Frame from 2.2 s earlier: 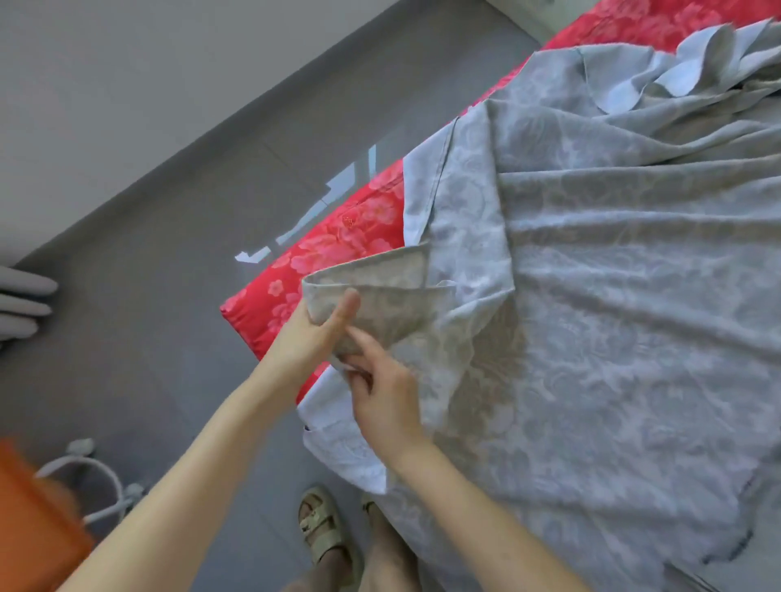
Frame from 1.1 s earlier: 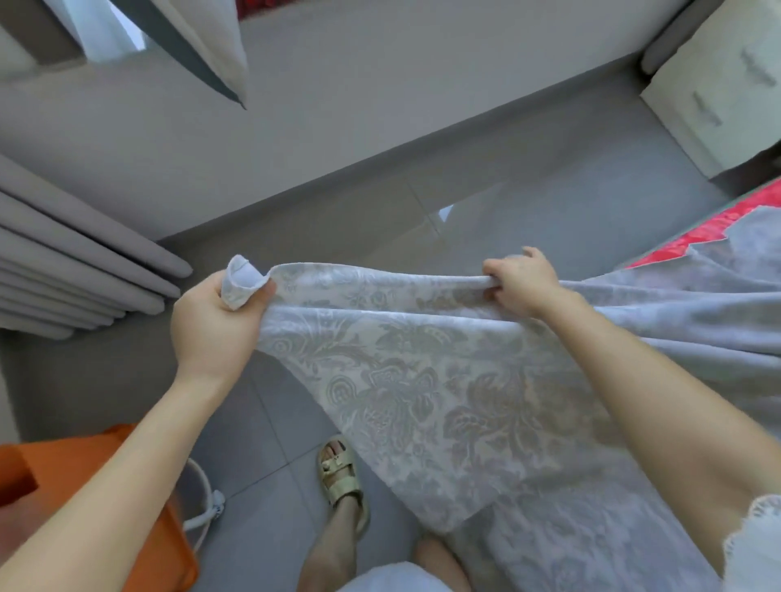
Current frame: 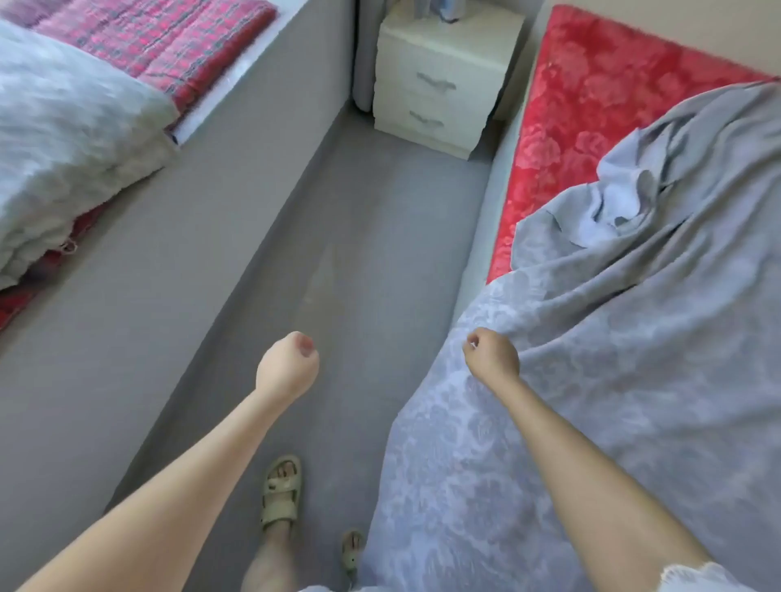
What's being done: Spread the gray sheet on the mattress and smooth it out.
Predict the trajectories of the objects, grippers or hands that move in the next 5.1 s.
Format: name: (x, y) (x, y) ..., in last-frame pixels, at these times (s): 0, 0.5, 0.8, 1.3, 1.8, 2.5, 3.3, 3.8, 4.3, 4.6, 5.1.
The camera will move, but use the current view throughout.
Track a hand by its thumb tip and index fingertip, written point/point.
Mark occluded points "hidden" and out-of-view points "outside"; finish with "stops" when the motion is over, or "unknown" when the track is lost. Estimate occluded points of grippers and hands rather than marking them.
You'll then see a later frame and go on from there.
gray floral bed sheet: (622, 354) (622, 354) (622, 354) (701, 198) outside outside (582, 55) (582, 10) (588, 32) (597, 20) (609, 3)
left hand: (307, 350)/(309, 347) (407, 182)/(410, 188) (481, 145)/(481, 152) (528, 121)/(532, 121) outside outside (549, 37)/(540, 40) (530, 3)/(525, 8) (550, 15)/(539, 31) (553, 18)/(548, 22) (542, 7)/(540, 10)
right hand: (471, 342)/(468, 345) (524, 255)/(529, 260) (571, 231)/(560, 242) (611, 217)/(613, 219) outside (584, 8)/(583, 14) (577, 40)/(578, 41) (582, 14)/(585, 8) (594, 28)/(591, 20) outside/(595, 6) (592, 2)/outside

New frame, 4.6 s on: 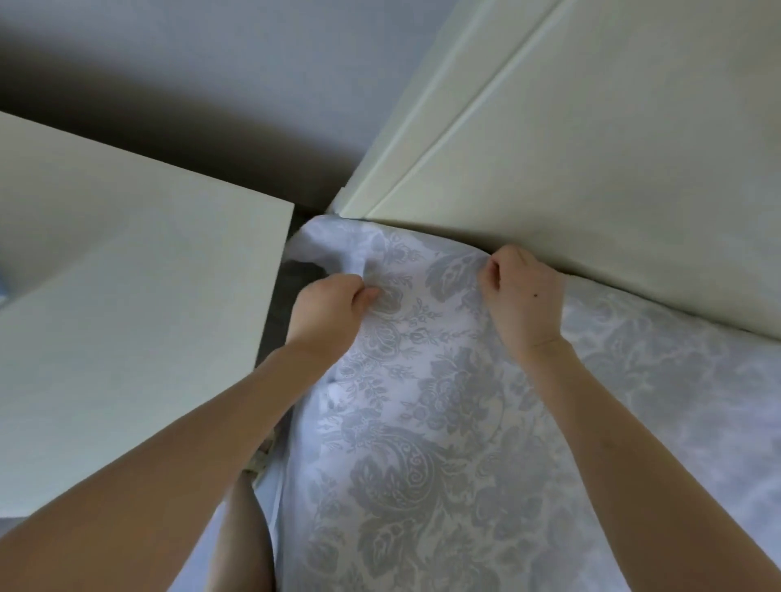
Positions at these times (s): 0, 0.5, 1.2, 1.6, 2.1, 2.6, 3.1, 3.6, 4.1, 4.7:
gray floral bed sheet: (488, 421) (534, 425) (543, 420) (466, 394) (465, 385) (594, 464) (632, 485) (633, 493) (605, 468) (584, 458)
left hand: (375, 283)/(356, 311) (338, 231)/(330, 259) (357, 248)/(363, 264) (353, 230)/(395, 255) (365, 213)/(406, 235) (517, 260)/(530, 313) (532, 269)/(540, 341) (524, 250)/(529, 310) (497, 249)/(553, 256) (466, 240)/(524, 290)
right hand: (501, 259)/(499, 280) (493, 252)/(490, 255) (428, 269)/(426, 250) (401, 259)/(402, 237) (422, 254)/(409, 237) (628, 296)/(600, 297) (725, 211)/(740, 233) (513, 266)/(500, 281) (545, 201)/(494, 236) (539, 243)/(496, 274)

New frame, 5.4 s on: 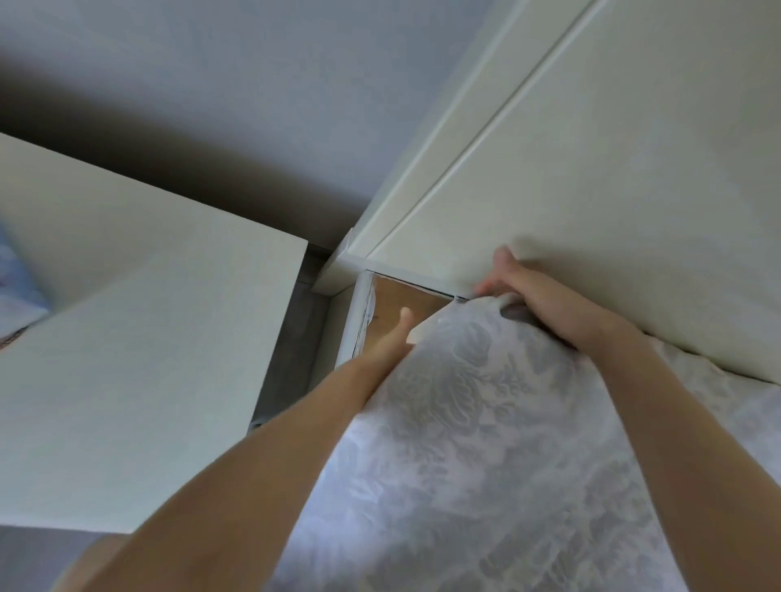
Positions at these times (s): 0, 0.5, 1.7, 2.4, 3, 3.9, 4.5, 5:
gray floral bed sheet: (512, 458) (492, 431) (469, 445) (437, 460) (495, 487) outside stops
left hand: (414, 307)/(446, 350) (383, 275)/(424, 312) (297, 413)/(327, 431) (326, 405)/(359, 432) (312, 385)/(310, 429) outside unknown
right hand: (492, 244)/(470, 300) (445, 243)/(430, 274) (315, 400)/(340, 403) (313, 399)/(362, 384) (345, 325)/(329, 357) unknown

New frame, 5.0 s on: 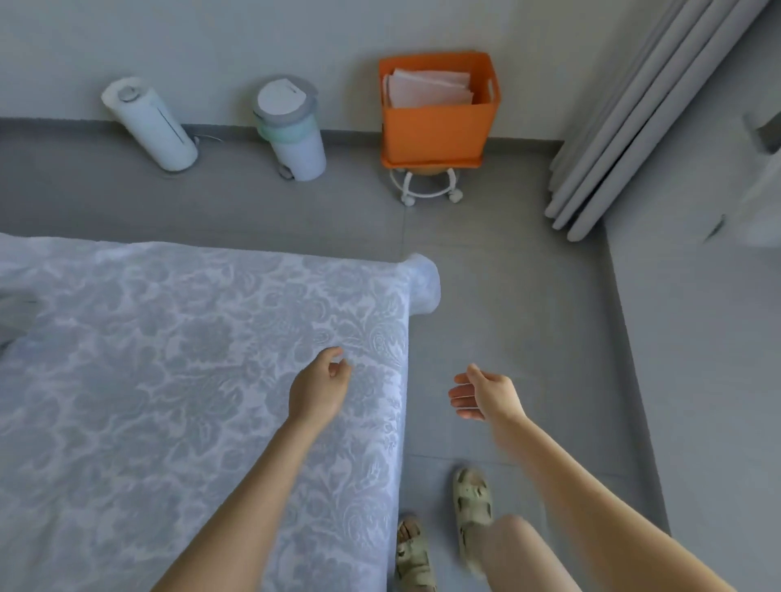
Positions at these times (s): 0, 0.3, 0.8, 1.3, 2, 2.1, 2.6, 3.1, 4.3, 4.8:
gray floral bed sheet: (201, 403) (201, 403) (295, 298) (307, 306) (323, 304) (324, 301) (303, 299) (304, 295) (318, 320) (295, 329)
left hand: (345, 354)/(338, 342) (364, 273)/(358, 264) (379, 251)/(366, 275) (383, 253)/(379, 267) (404, 254)/(393, 275) (405, 251)/(391, 266) (376, 202)/(380, 241) (382, 217)/(375, 253) (394, 254)/(380, 283) (366, 262)/(346, 281)
right hand: (470, 368)/(454, 382) (435, 297)/(427, 303) (404, 273)/(411, 277) (403, 271)/(409, 273) (406, 258)/(400, 259) (408, 257)/(400, 260) (377, 246)/(343, 266) (398, 274)/(378, 278) (378, 254)/(381, 254) (387, 271)/(386, 285)

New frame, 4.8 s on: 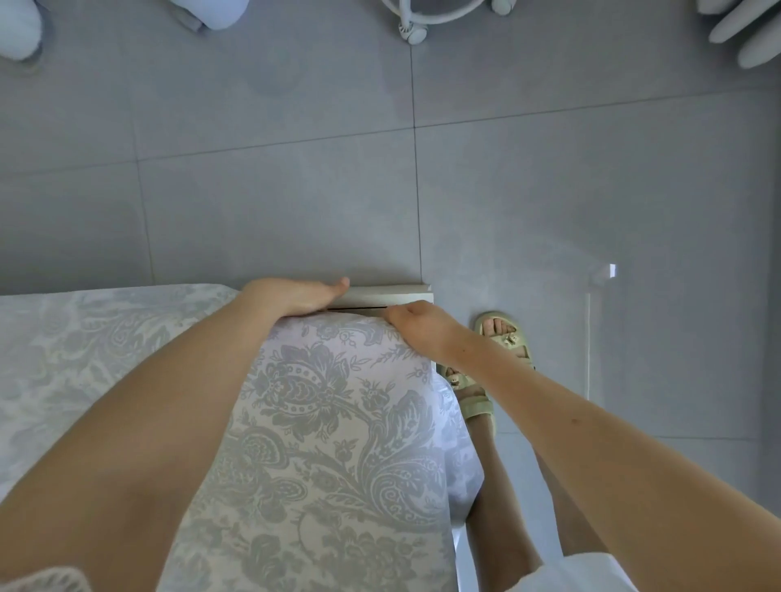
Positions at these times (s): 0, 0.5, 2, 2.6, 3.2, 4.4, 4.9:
gray floral bed sheet: (256, 439) (279, 442) (294, 466) (312, 471) outside stops
left hand: (349, 276)/(326, 298) (412, 292)/(403, 302) (422, 354)/(424, 336) (421, 315)/(420, 314) (344, 409)/(328, 370) outside outside
right hand: (390, 308)/(393, 338) (439, 264)/(419, 302) (446, 400)/(400, 419) (477, 384)/(431, 404) (473, 454)/(457, 468) outside outside

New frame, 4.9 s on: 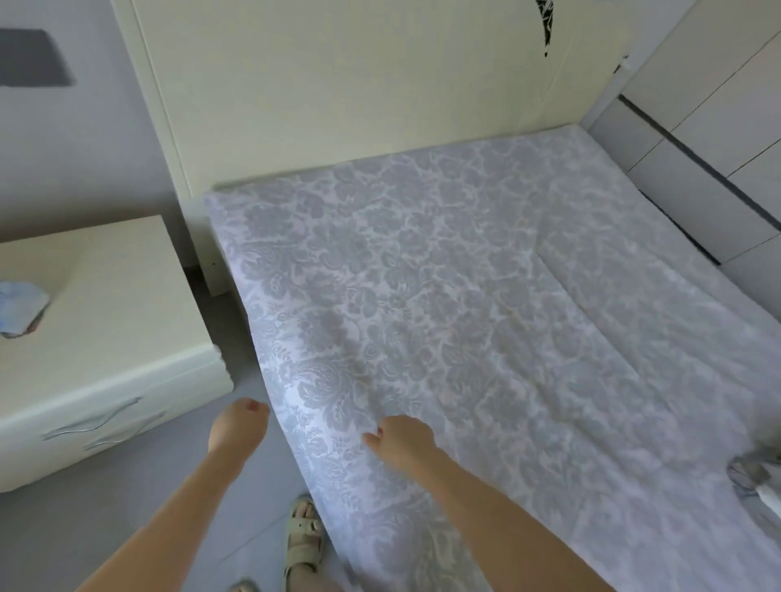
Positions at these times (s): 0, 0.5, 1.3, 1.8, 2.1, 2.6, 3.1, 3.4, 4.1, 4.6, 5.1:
gray floral bed sheet: (500, 342) (410, 313) (382, 332) (425, 384) (464, 441) (493, 479) (528, 558) outside outside outside outside
left hand: (257, 408)/(260, 420) (280, 384)/(266, 390) (255, 394)/(256, 410) (342, 497)/(340, 493) (379, 555)/(374, 572) (357, 571)/(362, 583) outside outside outside outside outside
right hand: (366, 428)/(391, 444) (303, 414)/(329, 384) (307, 429)/(298, 429) (339, 555)/(379, 532) (408, 570)/(410, 564) (422, 588)/outside outside outside outside outside outside

